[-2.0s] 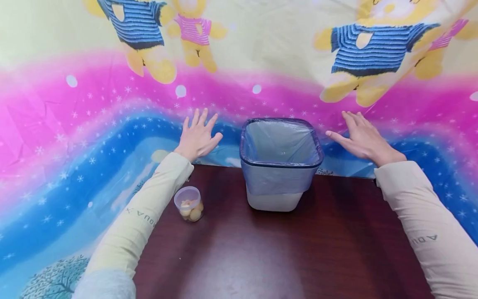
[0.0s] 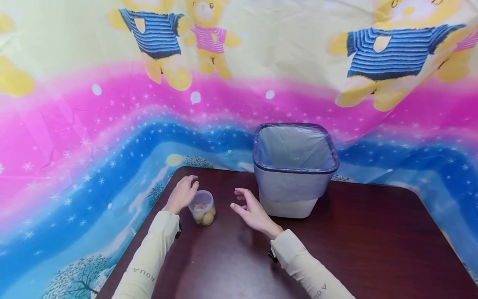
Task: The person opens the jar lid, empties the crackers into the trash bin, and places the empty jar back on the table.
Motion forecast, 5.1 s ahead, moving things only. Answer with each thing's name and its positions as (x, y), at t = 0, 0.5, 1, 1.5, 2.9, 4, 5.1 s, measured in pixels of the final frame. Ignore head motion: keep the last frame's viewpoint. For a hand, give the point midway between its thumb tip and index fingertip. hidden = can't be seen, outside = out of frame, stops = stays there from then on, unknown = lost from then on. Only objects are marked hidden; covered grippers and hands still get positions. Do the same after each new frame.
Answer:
clear plastic jar of crackers: (202, 208) (202, 208) (205, 208) (205, 208) (205, 207) (210, 209) (216, 211)
left hand: (199, 179) (200, 185) (202, 191) (201, 193) (203, 192) (208, 195) (212, 198)
right hand: (235, 197) (233, 190) (215, 195) (209, 199) (210, 198) (217, 199) (224, 198)

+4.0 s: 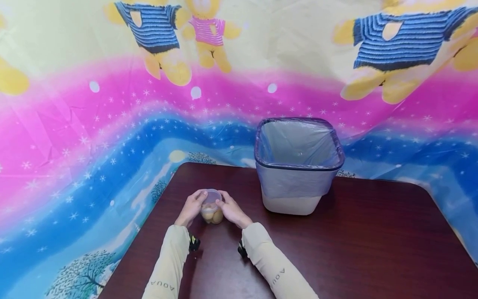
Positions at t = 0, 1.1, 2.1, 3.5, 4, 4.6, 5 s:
clear plastic jar of crackers: (211, 207) (217, 209) (221, 211) (226, 213) (226, 214) stops
left hand: (210, 192) (214, 195) (217, 198) (221, 200) (223, 201) stops
right hand: (218, 196) (225, 196) (229, 197) (234, 199) (235, 200) (237, 202) (239, 203)

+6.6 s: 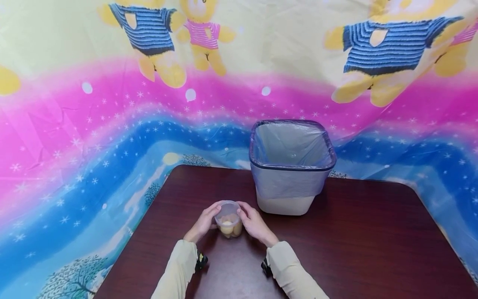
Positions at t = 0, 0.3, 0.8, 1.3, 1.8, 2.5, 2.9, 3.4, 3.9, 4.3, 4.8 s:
clear plastic jar of crackers: (229, 219) (230, 219) (232, 220) (235, 222) (235, 222) (236, 223) (238, 224) (240, 225) (244, 227) (248, 228) (253, 229)
left hand: (225, 205) (227, 204) (229, 205) (232, 207) (232, 206) (233, 207) (235, 207) (237, 210) (242, 211) (246, 213) (251, 214)
right hand: (238, 207) (240, 208) (242, 210) (245, 212) (245, 212) (243, 214) (245, 215) (247, 215) (252, 216) (257, 217) (261, 219)

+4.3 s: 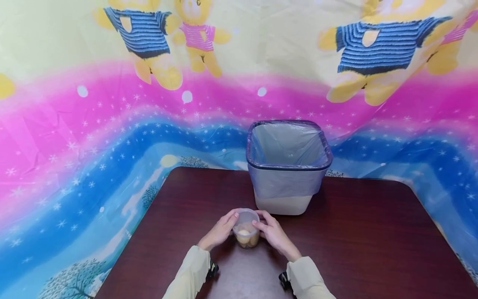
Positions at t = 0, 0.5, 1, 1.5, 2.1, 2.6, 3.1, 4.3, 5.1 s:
clear plastic jar of crackers: (246, 228) (251, 229) (253, 230) (256, 231) (260, 232) (263, 233) (265, 233) (272, 235) (275, 235)
left hand: (244, 213) (249, 214) (251, 215) (254, 216) (258, 217) (261, 218) (263, 218) (270, 220) unknown
right hand: (255, 217) (259, 219) (262, 221) (265, 222) (270, 224) (273, 225) (275, 225) (283, 227) (287, 227)

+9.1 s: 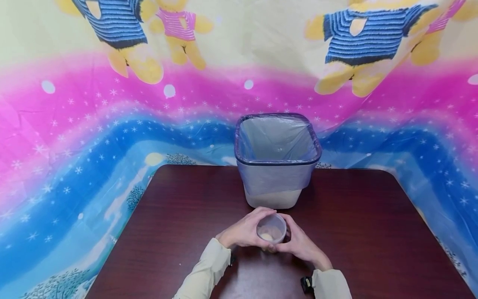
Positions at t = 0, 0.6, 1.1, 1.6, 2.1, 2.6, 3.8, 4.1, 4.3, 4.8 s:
left hand: (277, 230) (276, 230) (275, 230) (276, 230) (274, 230) (271, 230) (264, 227) (266, 227) (267, 227) (274, 229)

